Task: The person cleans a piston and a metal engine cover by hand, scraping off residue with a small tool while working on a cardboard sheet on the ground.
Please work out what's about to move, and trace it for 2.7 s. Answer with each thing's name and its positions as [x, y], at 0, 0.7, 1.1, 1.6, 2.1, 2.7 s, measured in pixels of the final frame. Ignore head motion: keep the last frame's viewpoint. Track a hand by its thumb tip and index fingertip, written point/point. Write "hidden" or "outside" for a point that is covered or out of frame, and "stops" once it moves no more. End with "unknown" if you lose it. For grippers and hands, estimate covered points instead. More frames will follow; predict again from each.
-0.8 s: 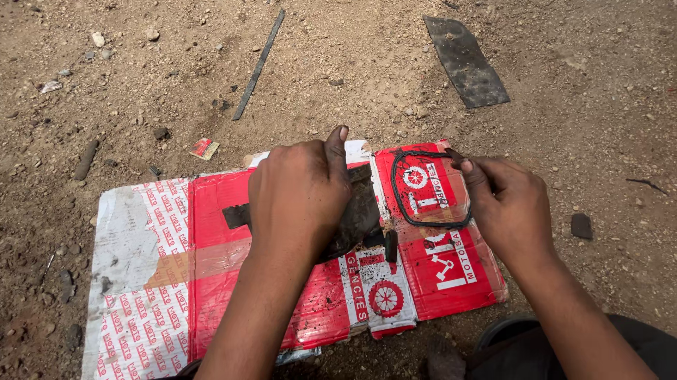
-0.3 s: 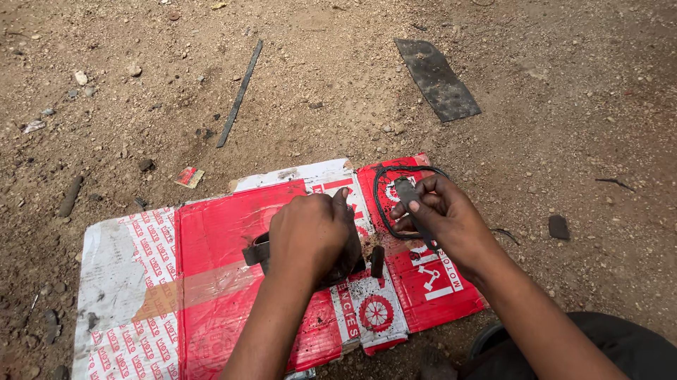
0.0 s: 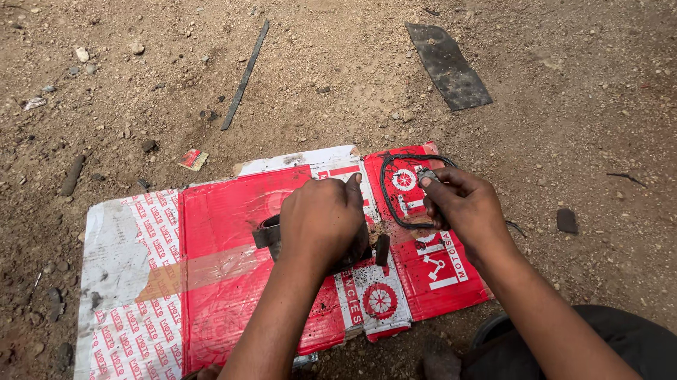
dark metal engine cover: [330, 234] [330, 235] [329, 217] [339, 217] [339, 238] [340, 236]
small flat metal scraper: [427, 179] [436, 170] hidden hidden hidden [381, 235]
left hand: [358, 177]/[339, 210] [355, 175]/[335, 210] [312, 146]/[304, 198] [325, 148]/[313, 197] [343, 176]/[325, 170] [341, 166]/[342, 175]
right hand: [424, 182]/[423, 187] [429, 174]/[439, 196] [437, 193]/[437, 162] [424, 189]/[416, 178] [413, 201]/[403, 181] [371, 247]/[380, 225]

